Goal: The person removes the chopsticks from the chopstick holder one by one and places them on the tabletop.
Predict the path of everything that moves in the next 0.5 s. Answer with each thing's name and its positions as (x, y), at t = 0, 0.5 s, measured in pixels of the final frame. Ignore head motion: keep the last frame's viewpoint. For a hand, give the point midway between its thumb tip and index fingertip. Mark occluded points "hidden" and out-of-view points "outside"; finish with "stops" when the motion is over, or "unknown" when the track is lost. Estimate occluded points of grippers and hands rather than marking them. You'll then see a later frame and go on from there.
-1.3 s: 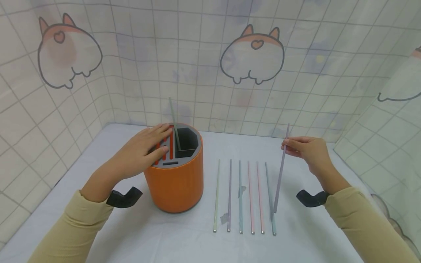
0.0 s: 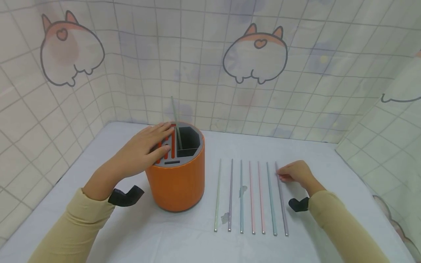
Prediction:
right hand: (275, 171) (256, 138)

